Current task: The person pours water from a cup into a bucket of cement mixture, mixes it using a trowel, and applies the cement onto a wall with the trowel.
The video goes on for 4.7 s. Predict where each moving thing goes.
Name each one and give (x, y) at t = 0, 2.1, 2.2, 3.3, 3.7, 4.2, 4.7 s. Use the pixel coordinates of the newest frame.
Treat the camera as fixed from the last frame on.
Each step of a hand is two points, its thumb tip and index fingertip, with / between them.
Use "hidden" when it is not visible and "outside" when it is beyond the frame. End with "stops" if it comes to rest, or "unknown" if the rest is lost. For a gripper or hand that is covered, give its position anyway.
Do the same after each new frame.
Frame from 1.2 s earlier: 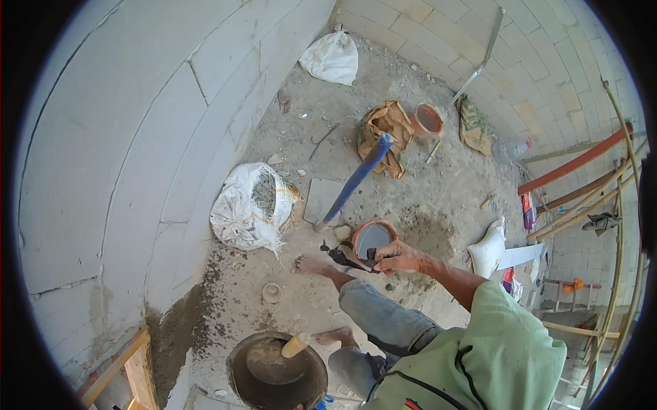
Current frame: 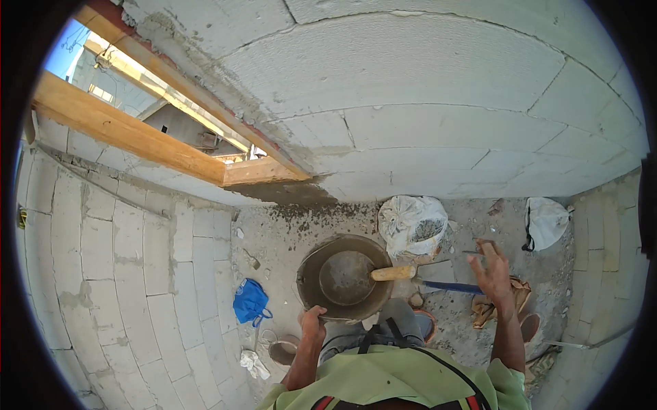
cement-coated black bucket: (344, 279) (312, 287) (313, 290) (307, 302) (302, 299) (307, 298) (313, 295)
wooden-handled trowel: (374, 275) (315, 292) (316, 295) (290, 290) (278, 300) (303, 307) (314, 297)
left hand: (323, 309)/(318, 300) (332, 309)/(330, 306) (332, 312)/(331, 310) (322, 335)/(312, 334) (315, 334)/(306, 332) (317, 328)/(309, 326) (323, 325)/(315, 323)
right hand: (477, 262)/(486, 244) (335, 259)/(318, 262) (338, 261)/(320, 265) (323, 280)/(321, 278) (312, 282)/(313, 279) (337, 288)/(333, 282) (347, 284)/(344, 282)

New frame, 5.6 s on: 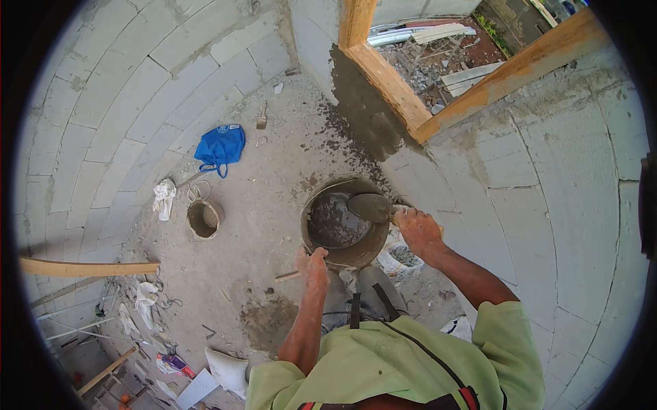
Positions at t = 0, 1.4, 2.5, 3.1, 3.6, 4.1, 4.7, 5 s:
cement-coated black bucket: (344, 223) (337, 214) (343, 212) (327, 215) (341, 216) (343, 213) (329, 212) (331, 217)
wooden-handled trowel: (382, 210) (430, 182) (368, 217) (423, 181) (386, 213) (366, 218) (413, 171) (415, 199)
left hand: (324, 251)/(318, 242) (321, 240)/(315, 234) (328, 237)/(323, 228) (316, 237)/(310, 230) (328, 240)/(322, 232) (329, 235)/(322, 226) (316, 235)/(312, 227) (318, 238)/(314, 230)
right hand: (406, 226)/(404, 214) (439, 204)/(447, 206) (385, 231)/(387, 222) (423, 200)/(433, 202) (398, 230)/(406, 221) (383, 231)/(387, 222) (416, 188)/(425, 191) (420, 219)/(433, 216)

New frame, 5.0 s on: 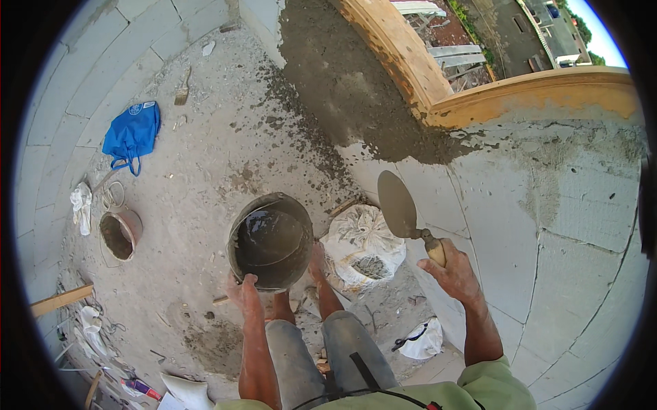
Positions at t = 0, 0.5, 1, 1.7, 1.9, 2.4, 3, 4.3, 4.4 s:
cement-coated black bucket: (270, 242) (289, 231) (278, 224) (266, 233) (277, 228) (281, 223) (248, 229) (267, 229) (261, 230)
wooden-handled trowel: (410, 223) (322, 218) (315, 230) (392, 219) (343, 231) (311, 224) (333, 205) (308, 227) (316, 216)
left hand: (253, 277)/(245, 264) (272, 263)/(255, 245) (259, 255)/(255, 245) (252, 263)/(246, 253) (262, 258)/(257, 248) (263, 253)/(258, 242) (236, 259)/(229, 249) (254, 259)/(248, 250) (248, 261)/(241, 251)
right hand: (420, 261)/(437, 252) (350, 235)/(349, 225) (340, 247)/(345, 235) (396, 249)/(413, 244) (358, 254)/(371, 243) (335, 240)/(337, 229) (342, 216)/(350, 217) (327, 244)/(334, 232) (334, 236)/(342, 224)

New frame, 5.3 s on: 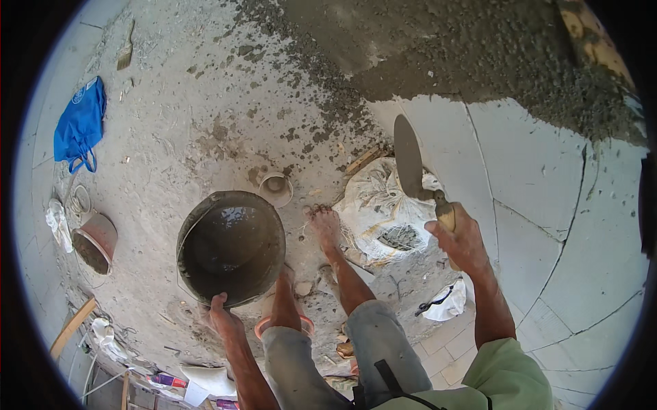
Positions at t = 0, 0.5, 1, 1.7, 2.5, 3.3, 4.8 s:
cement-coated black bucket: (231, 249) (260, 336) outside outside outside outside hidden
wooden-handled trowel: (422, 188) (431, 335) (458, 385) outside (569, 398) outside outside
left hand: (223, 299)/(210, 285) (242, 387)/(218, 360) outside outside outside outside unknown
right hand: (425, 220)/(443, 217) (446, 368)/(466, 344) (484, 386)/(495, 367) outside/(544, 400) outside/(578, 383) outside/(521, 387) outside

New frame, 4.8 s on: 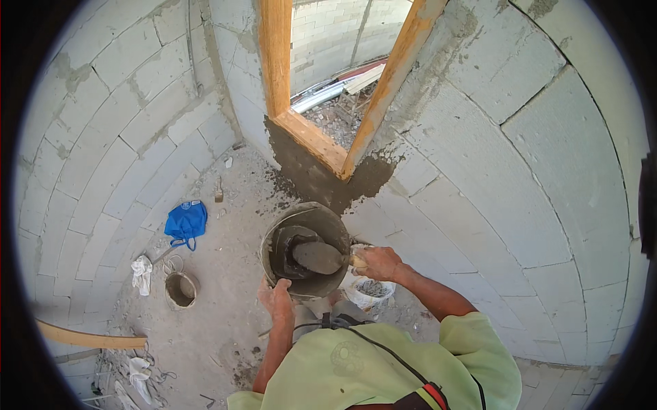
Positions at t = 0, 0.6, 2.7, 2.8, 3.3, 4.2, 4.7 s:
cement-coated black bucket: (305, 250) (307, 257) (316, 259) (316, 259) (308, 263) (312, 257) (304, 267)
wooden-handled trowel: (330, 258) (469, 163) (416, 224) (405, 229) (337, 259) (372, 246) (523, 154)
right hand: (357, 275)/(362, 258) (475, 194)/(484, 197) (441, 255)/(454, 237) (425, 265)/(438, 245) (360, 266)/(356, 253) (413, 265)/(415, 246) (547, 181)/(545, 181)

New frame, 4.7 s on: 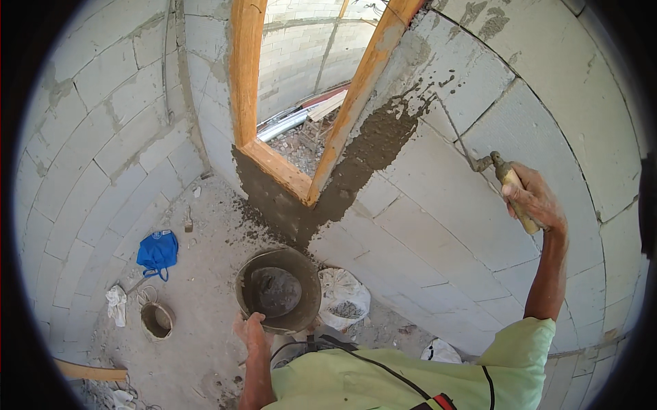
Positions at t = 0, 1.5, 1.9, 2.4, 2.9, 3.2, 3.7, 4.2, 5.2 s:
cement-coated black bucket: (278, 289) (266, 291) (265, 298) (277, 286) (286, 283) (278, 284) (269, 289) (254, 306) (262, 300)
wooden-handled trowel: (480, 165) (349, 254) (437, 196) (328, 273) (311, 284) (316, 285) (328, 267) (417, 205) (292, 303)
left hand: (262, 317)/(256, 307) (250, 316)/(243, 309) (251, 322)/(243, 313) (262, 313)/(254, 299) (268, 311)/(256, 293) (263, 311)/(254, 295) (254, 320)/(246, 310) (244, 334)/(236, 325) (247, 325)/(239, 309)
right hand: (504, 186)/(505, 188) (377, 259)/(377, 250) (453, 219)/(459, 215) (357, 291)/(358, 274) (335, 291)/(329, 279) (344, 301)/(342, 285) (357, 282)/(356, 264) (425, 226)/(434, 225) (323, 313)/(318, 304)

